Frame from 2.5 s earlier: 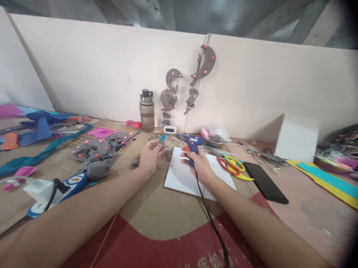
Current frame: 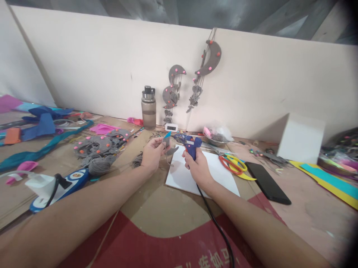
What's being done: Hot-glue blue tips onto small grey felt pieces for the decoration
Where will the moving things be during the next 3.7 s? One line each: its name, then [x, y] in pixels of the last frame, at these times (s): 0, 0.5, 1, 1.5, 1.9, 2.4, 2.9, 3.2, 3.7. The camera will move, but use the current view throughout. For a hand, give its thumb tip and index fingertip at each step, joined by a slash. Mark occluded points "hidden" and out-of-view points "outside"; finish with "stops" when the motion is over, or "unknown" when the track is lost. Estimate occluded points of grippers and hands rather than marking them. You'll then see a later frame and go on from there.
blue hot glue gun: [191, 144] [196, 146] [206, 158] stops
grey crescent with blue tip: [166, 140] [165, 140] [171, 138] [174, 136] [175, 138] stops
grey yarn strand: [167, 158] [167, 158] [167, 158] [167, 158] [167, 158] [167, 158] [167, 158] [180, 143] [182, 143]
left hand: [168, 141]/[164, 140] [166, 141]/[163, 140] [170, 139]/[170, 135] [175, 137]/[173, 136] [176, 139]/[174, 137] [178, 140]/[176, 139] [174, 138]/[172, 139] stops
right hand: [185, 153]/[186, 152] [193, 152]/[196, 155] [171, 143]/[177, 140] [177, 140]/[176, 142] [179, 139]/[177, 141] [180, 139]/[179, 142] [178, 141]/[177, 142] [180, 140]/[180, 140] [184, 137]/[182, 140]

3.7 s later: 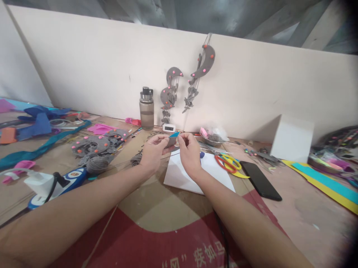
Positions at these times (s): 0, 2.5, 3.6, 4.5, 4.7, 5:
grey yarn strand: [178, 141] [178, 144] [177, 144] [170, 144] stops
left hand: [171, 138]/[169, 139] [171, 138]/[169, 141] [175, 145]/[171, 141] [168, 140]/[164, 140] [170, 139]/[164, 139] [170, 136]/[164, 138]
right hand: [181, 137]/[179, 139] [179, 138]/[178, 142] [180, 139]/[178, 143] [171, 144]/[169, 144] stops

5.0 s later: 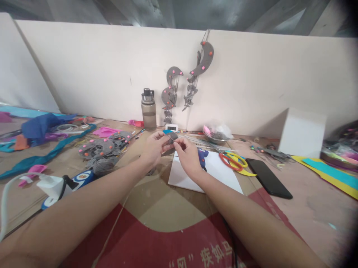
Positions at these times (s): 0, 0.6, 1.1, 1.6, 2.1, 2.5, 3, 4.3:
grey crescent with blue tip: [172, 138] [163, 127] [162, 131] [162, 127] [162, 133] [161, 134] [163, 142] [163, 145]
grey yarn strand: [175, 143] [169, 138] [178, 133] [179, 128] [180, 136] [176, 138] [173, 145] [170, 151]
left hand: [173, 136]/[166, 138] [158, 122]/[153, 123] [159, 124]/[156, 125] [157, 118]/[154, 119] [160, 125]/[161, 125] [158, 126]/[158, 125] [158, 135]/[157, 134] [158, 137]/[157, 138]
right hand: [176, 144]/[174, 144] [172, 142]/[170, 144] [182, 133]/[181, 137] [185, 130]/[183, 131] [184, 136]/[182, 140] [179, 141]/[176, 146] [177, 146]/[174, 146] [172, 152]/[170, 153]

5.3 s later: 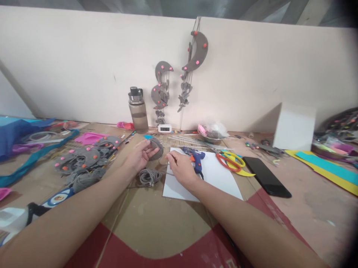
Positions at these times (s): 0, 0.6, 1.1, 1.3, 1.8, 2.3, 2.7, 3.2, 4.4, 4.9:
blue hot glue gun: [195, 156] [195, 156] [189, 154] [188, 139] [165, 137] [156, 143] [154, 144] [154, 144] [153, 144] [157, 142]
grey crescent with blue tip: [157, 148] [153, 145] [153, 141] [154, 140] [153, 141] [151, 141] stops
grey yarn strand: [167, 158] [172, 173] stops
right hand: [168, 155]/[167, 162] [189, 147]/[196, 152] [194, 160]/[198, 164] [189, 146]/[190, 145] [166, 142]/[167, 137] [160, 149]/[161, 140] [160, 149]/[161, 141] [160, 149]/[162, 140] [161, 148]/[164, 138] [165, 146]/[168, 138]

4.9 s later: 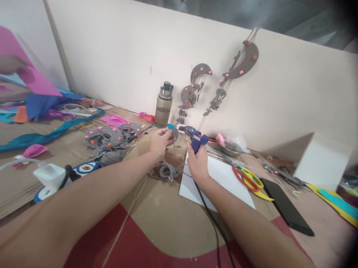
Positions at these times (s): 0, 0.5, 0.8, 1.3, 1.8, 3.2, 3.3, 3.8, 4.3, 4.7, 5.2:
blue hot glue gun: [196, 138] [210, 141] [215, 150] [203, 141] [196, 141] [215, 163] stops
grey crescent with blue tip: [173, 134] [174, 135] [176, 136] [178, 140] [178, 139] [179, 135] [182, 135] [186, 136] [186, 139] stops
grey yarn strand: [176, 160] [176, 160] [176, 160] [176, 160] [176, 160] [176, 160] [176, 160] [176, 160] [189, 156] [190, 157] [190, 160]
left hand: [174, 130]/[171, 132] [174, 130]/[172, 132] [176, 131]/[173, 133] [179, 134]/[177, 135] [180, 134]/[178, 136] [181, 131]/[179, 132] [183, 133]/[182, 132] [190, 135]/[187, 135] stops
right hand: [190, 145]/[193, 138] [205, 147]/[208, 148] [210, 153]/[212, 154] [196, 148]/[195, 146] [192, 149]/[191, 145] [207, 152]/[212, 155] [203, 146]/[205, 146] [187, 139]/[188, 138] [193, 138]/[191, 140] [194, 137]/[193, 139] [197, 137]/[195, 139]

